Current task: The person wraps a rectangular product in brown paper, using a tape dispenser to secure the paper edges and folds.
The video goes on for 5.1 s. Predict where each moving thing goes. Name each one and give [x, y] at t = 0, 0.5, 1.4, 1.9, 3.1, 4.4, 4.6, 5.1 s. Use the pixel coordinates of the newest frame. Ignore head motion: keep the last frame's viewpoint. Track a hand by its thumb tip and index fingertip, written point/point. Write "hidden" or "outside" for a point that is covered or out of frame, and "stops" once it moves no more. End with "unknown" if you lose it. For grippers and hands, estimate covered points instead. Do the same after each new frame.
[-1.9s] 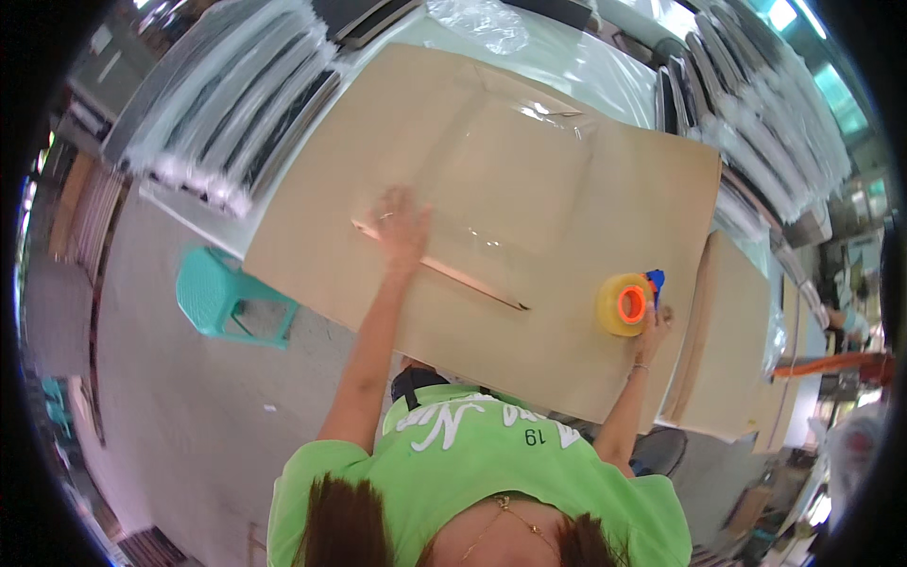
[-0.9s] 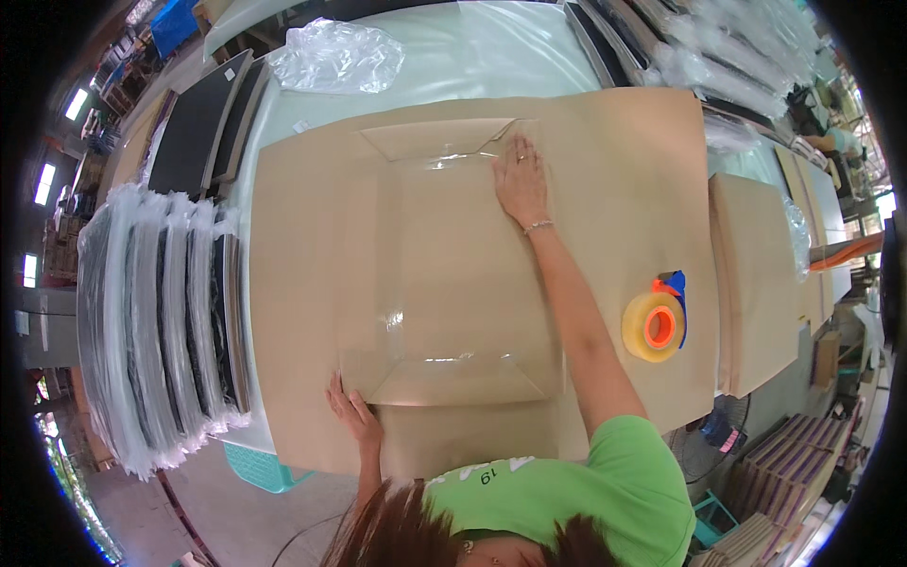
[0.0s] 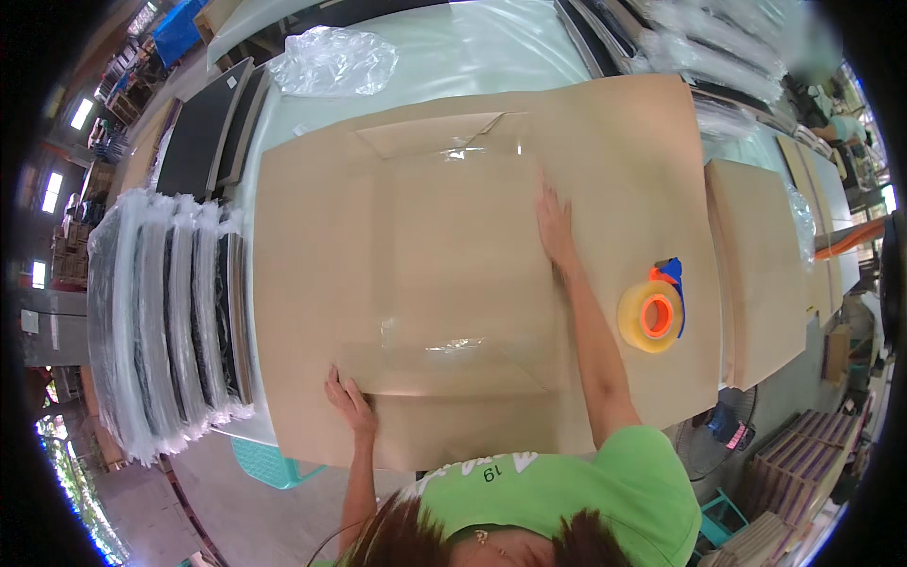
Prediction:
brown paper-wrapped package: [451, 252] [458, 282] outside [391, 518] [752, 449] [774, 265] [775, 267] [753, 253]
left hand: [347, 380]/[334, 367] [340, 355]/[341, 350] [332, 425]/[337, 404] [192, 550]/[193, 480] [588, 476]/[587, 457] [747, 253]/[716, 226] [749, 250]/[715, 223] unknown
right hand: [537, 212]/[538, 190] [541, 357]/[559, 337] [588, 406]/[575, 394] [771, 460]/[741, 447] [779, 454]/[784, 427] [798, 239]/[798, 239] stops

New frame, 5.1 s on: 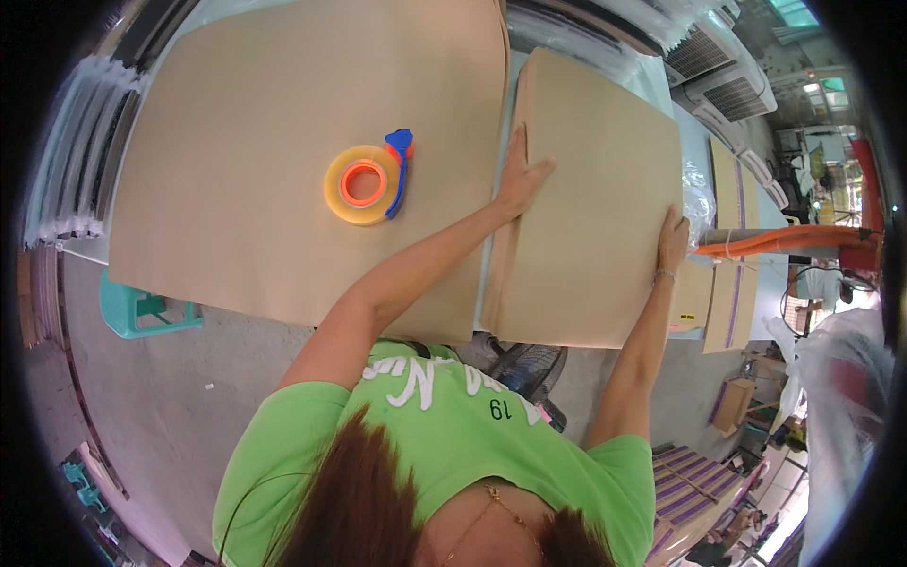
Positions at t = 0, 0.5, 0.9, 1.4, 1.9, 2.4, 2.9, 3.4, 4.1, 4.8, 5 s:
brown paper-wrapped package: [592, 198] [594, 202] [597, 205] [597, 195] [570, 206] [51, 294] stops
black panel in clear plastic: hidden hidden hidden hidden hidden hidden hidden hidden [66, 213] [95, 217] [99, 215]
right hand: [671, 205]/[678, 218] [679, 231]/[669, 239] [680, 237]/[670, 255] [658, 273]/[673, 263] [509, 258]/[534, 235] [139, 207]/[145, 200] [45, 218]/[45, 219] [47, 200]/[48, 197] [49, 172]/[58, 185] [75, 217]/[88, 198] [80, 227]/[94, 201]

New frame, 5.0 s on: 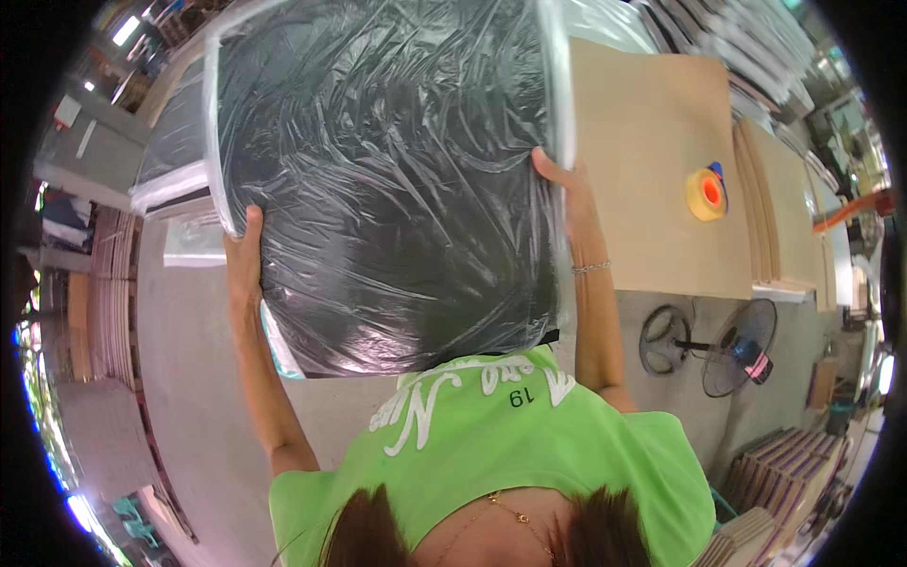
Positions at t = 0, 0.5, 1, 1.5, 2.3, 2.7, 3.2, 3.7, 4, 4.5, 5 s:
black panel in clear plastic: [397, 177] [628, 124] [627, 131] [625, 133] [639, 127] [659, 114] [656, 113] [643, 117] [650, 119] [642, 126] [614, 129]
left hand: [256, 202]/[250, 197] [564, 143]/[518, 114] outside outside [611, 137]/[614, 139] [619, 179]/[619, 175] [700, 228]/[706, 222] [812, 314]/[813, 312] [816, 314]/[819, 311] [800, 278]/[796, 291] [702, 180]/[703, 199]
right hand: [536, 151]/[536, 132] [746, 194]/[759, 176] [845, 157]/[839, 143] [844, 139]/[835, 124] [845, 128]/[857, 147] [850, 126]/[866, 176] [849, 130]/[840, 112] [844, 145]/[860, 160] [847, 144]/[863, 161] [853, 137]/[871, 172] [855, 142]/[851, 134]

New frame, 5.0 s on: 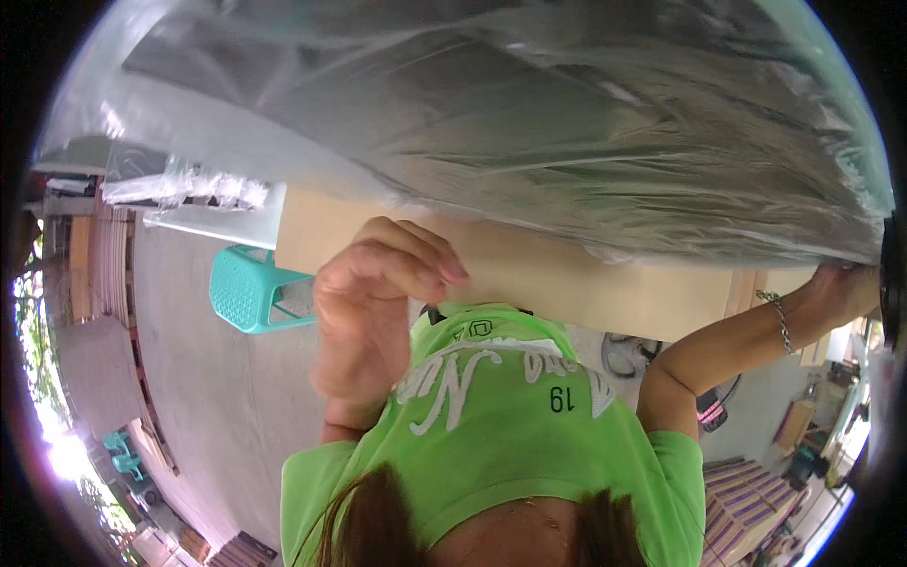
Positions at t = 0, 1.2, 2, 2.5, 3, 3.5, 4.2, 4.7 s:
black panel in clear plastic: [524, 120] [546, 125] [539, 130] [538, 110] [560, 126] [530, 153] [539, 137] [542, 148]
left hand: [372, 293]/[421, 306] [425, 191]/[408, 169] [408, 200]/[389, 182] [405, 193]/[406, 189] [422, 131]/[395, 118] [446, 128]/[440, 132] [463, 109]/[453, 117] [462, 112]/[448, 117]

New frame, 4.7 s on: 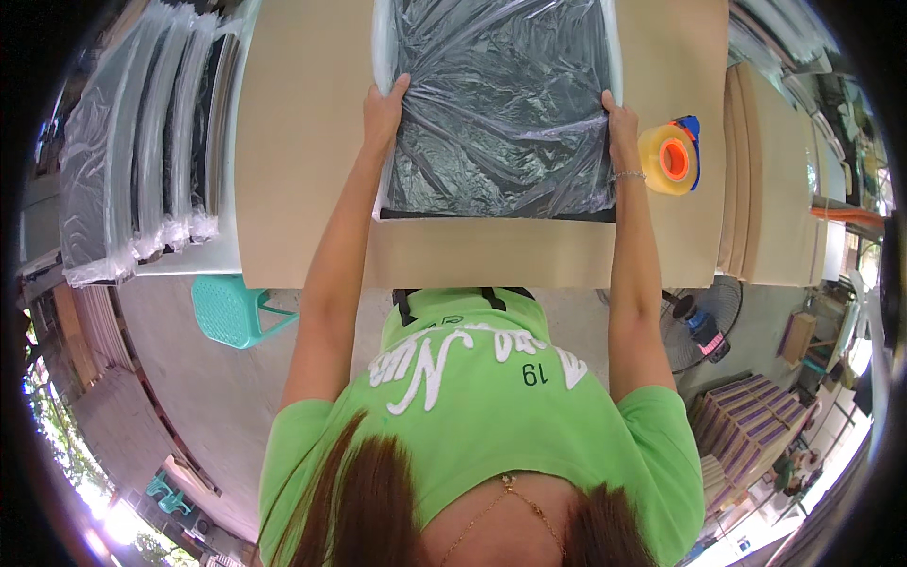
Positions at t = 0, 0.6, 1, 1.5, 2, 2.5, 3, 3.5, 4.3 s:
tape dispenser with clear tape roll: [670, 157] [670, 157] [670, 157] [670, 157] [670, 157] [650, 145] [717, 177] [763, 211] [788, 226]
left hand: [403, 77]/[389, 84] [406, 74]/[392, 78] [409, 76]/[382, 82] [410, 71]/[378, 81] [593, 197]/[597, 175] [671, 270]/[677, 257] [674, 275]/[674, 262] [672, 279]/[684, 262] [668, 272]/[683, 253]
right hand: [602, 90]/[599, 95] [602, 88]/[604, 96] [600, 89]/[600, 101] [597, 88]/[608, 109] [704, 164]/[708, 157] [663, 145]/[678, 139] [725, 187]/[731, 171] [770, 225]/[776, 214] [754, 243]/[750, 253]

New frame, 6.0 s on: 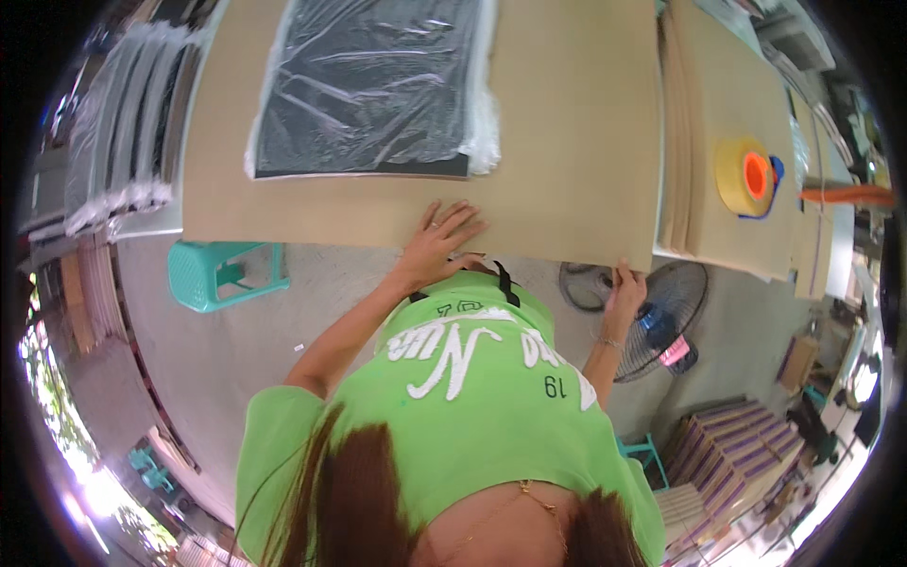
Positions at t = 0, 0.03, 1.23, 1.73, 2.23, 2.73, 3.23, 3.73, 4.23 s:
black panel in clear plastic: [376, 78] [376, 78] [377, 78] [375, 76] [374, 75] [373, 68] [383, 62] stops
large brown paper sheet: [453, 196] [454, 192] [391, 209] [391, 209] [391, 209] [391, 209] [391, 209] [528, 137] [518, 104]
left hand: [476, 256]/[484, 227] [473, 256]/[480, 229] [278, 176]/[262, 141] [275, 180]/[260, 142] [274, 180]/[260, 142] [268, 182]/[252, 145] [594, 264]/[604, 239] [598, 235]/[593, 229] [582, 240]/[580, 236]
right hand: [622, 259]/[629, 254] [626, 262]/[635, 259] [475, 181]/[493, 129] [473, 179]/[484, 127] [475, 180]/[476, 129] [487, 183]/[495, 142] [685, 268]/[688, 260] [701, 297]/[709, 290] [678, 82]/[668, 87]

